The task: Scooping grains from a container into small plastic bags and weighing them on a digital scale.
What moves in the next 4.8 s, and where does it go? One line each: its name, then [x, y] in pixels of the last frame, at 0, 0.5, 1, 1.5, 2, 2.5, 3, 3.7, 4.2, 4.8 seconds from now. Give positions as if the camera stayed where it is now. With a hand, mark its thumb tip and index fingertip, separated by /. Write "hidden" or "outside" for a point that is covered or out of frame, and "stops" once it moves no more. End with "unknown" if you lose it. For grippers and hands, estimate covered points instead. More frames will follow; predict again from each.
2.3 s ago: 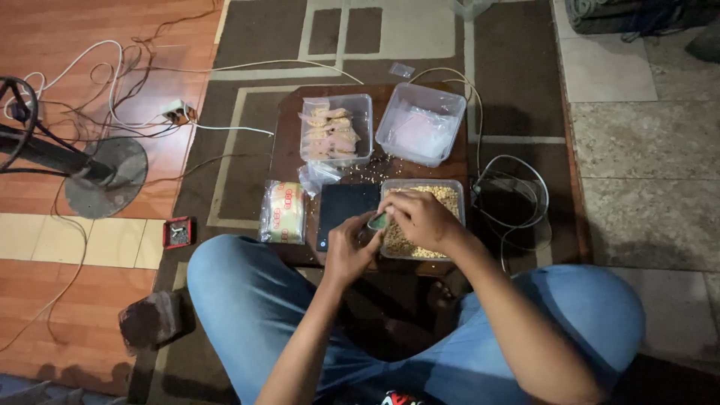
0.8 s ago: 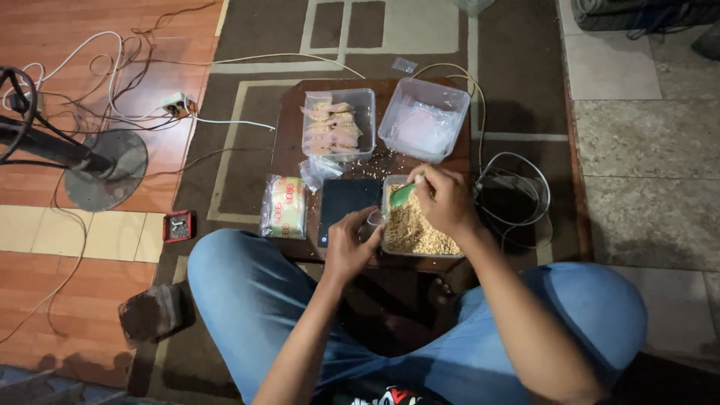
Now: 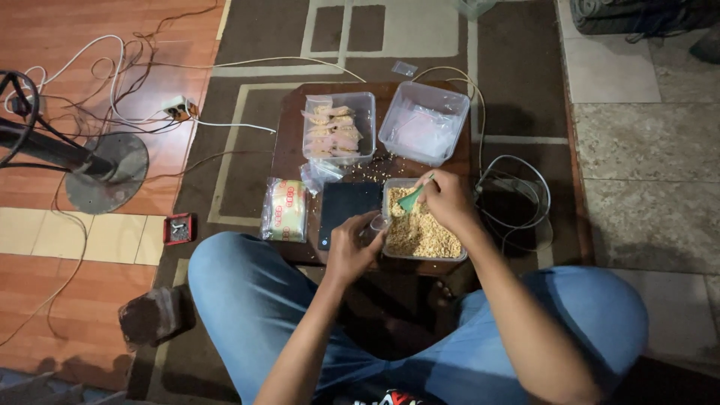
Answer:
green plastic spoon: [412, 198] [393, 206] [406, 209] [405, 195] [384, 217] [392, 217] [386, 216] [383, 223] [393, 196] [401, 221]
small clear plastic bag: [378, 225] [376, 226] [374, 224] [379, 226] [378, 223] [379, 225] [378, 225] [379, 229] [369, 225] [363, 225]
left hand: [387, 235]/[379, 216] [382, 233]/[377, 214] [384, 231]/[377, 212] [387, 232]/[380, 214] [389, 229]/[381, 210] [388, 233]/[384, 215] [386, 232]/[383, 213] [391, 234]/[386, 214] [373, 228]/[372, 206] [371, 230]/[367, 206]
right hand: [425, 186]/[414, 191] [410, 189]/[398, 191] [416, 201]/[416, 208] [422, 179]/[411, 184] [399, 201]/[391, 208] [404, 200]/[400, 207] [405, 200]/[395, 206] [394, 207]/[386, 213] [422, 183]/[411, 187] [411, 207]/[407, 212]

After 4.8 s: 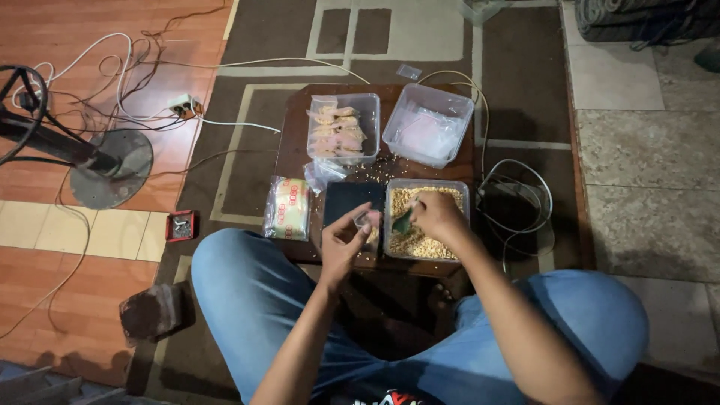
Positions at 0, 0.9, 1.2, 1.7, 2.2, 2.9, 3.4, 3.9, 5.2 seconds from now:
green plastic spoon: [404, 222] [406, 192] [401, 221] [414, 199] [379, 215] [394, 199] stops
small clear plastic bag: [366, 225] [373, 223] [372, 224] [376, 224] [373, 221] [359, 204] [368, 208] [363, 210] [344, 193]
left hand: [374, 230]/[370, 206] [380, 231]/[374, 207] [382, 230]/[375, 207] [384, 233]/[377, 209] [381, 229]/[373, 205] [367, 216]/[359, 190] [379, 218]/[369, 184] [366, 210]/[353, 181] [350, 199]/[338, 173]
right hand: [414, 208]/[409, 213] [426, 179]/[415, 182] [412, 213]/[404, 213] [432, 185]/[419, 190] [402, 201]/[389, 204] [416, 190]/[406, 194] stops

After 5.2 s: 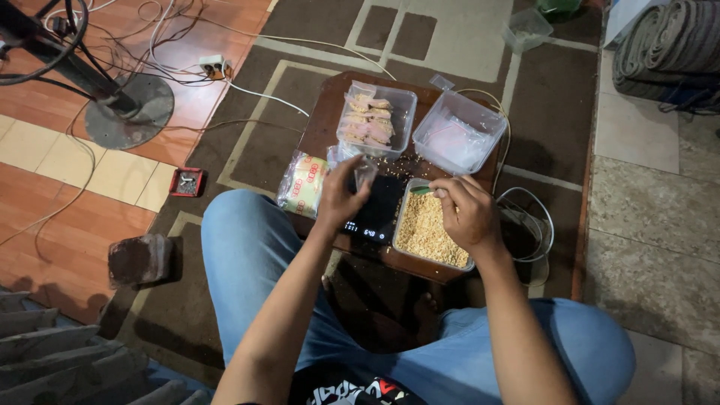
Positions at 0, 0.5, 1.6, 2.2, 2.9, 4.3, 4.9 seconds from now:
green plastic spoon: [423, 190] [426, 190] [428, 203] [426, 205] [427, 206] hidden hidden
small clear plastic bag: [364, 174] [353, 168] [363, 176] [389, 186] [391, 185] [398, 206] [402, 211]
left hand: [369, 183]/[364, 154] [362, 172]/[351, 148] [378, 178]/[369, 149] [387, 198]/[391, 175] [391, 202]/[393, 169] [402, 210]/[390, 205] [399, 211]/[394, 211]
right hand: [443, 186]/[431, 190] [443, 185]/[433, 186] [439, 194]/[431, 194] [438, 199]/[431, 197] [439, 199]/[432, 197] [409, 201]/[416, 206] [413, 201]/[413, 205]

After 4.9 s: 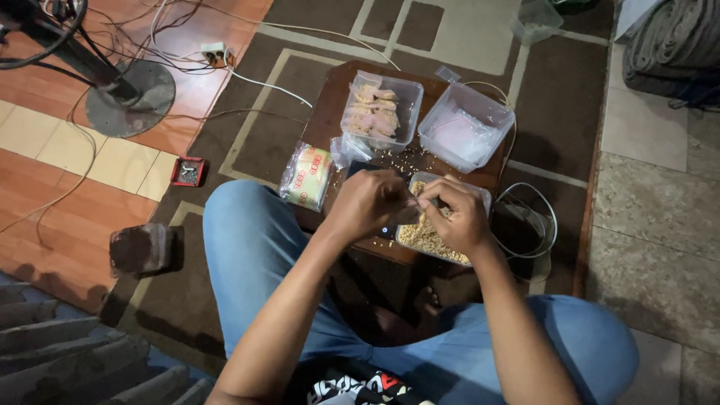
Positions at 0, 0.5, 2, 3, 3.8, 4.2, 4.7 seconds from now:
small clear plastic bag: [409, 207] [412, 203] hidden [383, 88] stops
left hand: [407, 207]/[401, 206] [405, 190]/[394, 191] [396, 67]/[394, 66] [399, 150]/[380, 102] [390, 207]/[349, 159] [326, 163]/[285, 125] [386, 274]/[389, 228]
right hand: [421, 197]/[420, 201] [428, 193]/[433, 204] [461, 181]/[458, 181] [461, 183]/[463, 186] [459, 186]/[461, 191] [438, 200]/[436, 197] [435, 204]/[432, 197]

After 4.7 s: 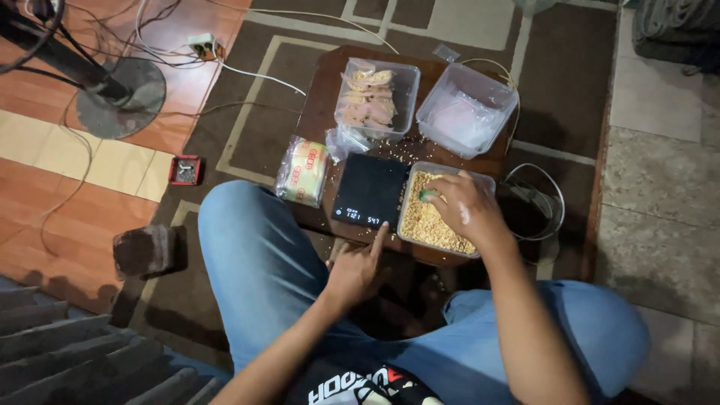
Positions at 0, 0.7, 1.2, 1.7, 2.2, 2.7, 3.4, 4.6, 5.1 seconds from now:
green plastic spoon: [429, 196] [427, 194] [445, 181] stops
small clear plastic bag: hidden hidden hidden hidden [496, 72] [392, 176] [380, 184] [376, 191] [375, 199]
left hand: [385, 270]/[385, 224] [373, 255]/[365, 204] [256, 181]/[253, 183] [248, 178]/[246, 188] [250, 178]/[246, 187] [331, 198]/[325, 185] [378, 190]/[376, 192] [383, 201]/[373, 210] [379, 216]/[366, 222]
right hand: [431, 197]/[427, 190] [432, 195]/[432, 189] [486, 103]/[486, 96] [451, 113]/[458, 107] [503, 81]/[497, 70] [393, 176]/[383, 165] [401, 157]/[388, 155] [384, 203]/[385, 209] [383, 200]/[385, 201]

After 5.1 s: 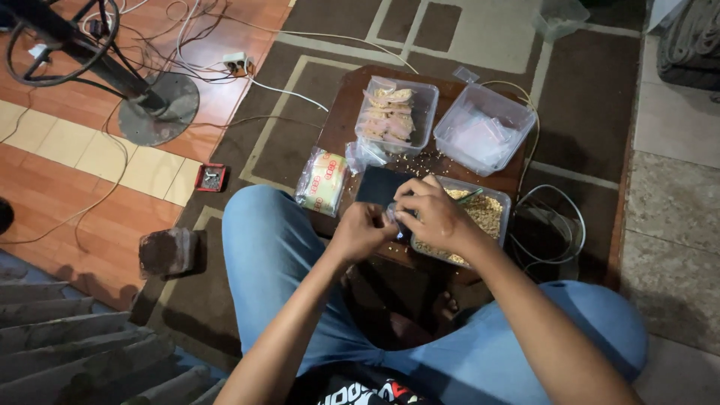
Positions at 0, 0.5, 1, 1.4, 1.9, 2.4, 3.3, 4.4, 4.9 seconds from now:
green plastic spoon: [466, 197] [466, 197] [466, 197] [466, 197] [466, 197] [466, 197] [442, 214] [439, 233] [438, 234]
small clear plastic bag: [393, 215] [389, 211] [394, 222] [389, 223] [392, 222] [386, 218] [400, 240] [417, 269] [413, 261]
left hand: [396, 232]/[383, 237] [393, 225]/[387, 227] [400, 239]/[384, 203] [404, 253]/[398, 203] [407, 248]/[401, 203] [401, 240]/[393, 207] [413, 265]/[406, 230] [425, 294]/[423, 260] [424, 288]/[418, 251]
right hand: [401, 216]/[403, 217] [388, 214]/[405, 225] [406, 221]/[410, 223] [405, 223]/[411, 227] [398, 224]/[410, 228] [386, 235]/[386, 238] [452, 201]/[463, 181] [436, 213]/[444, 226] [441, 217]/[449, 229]

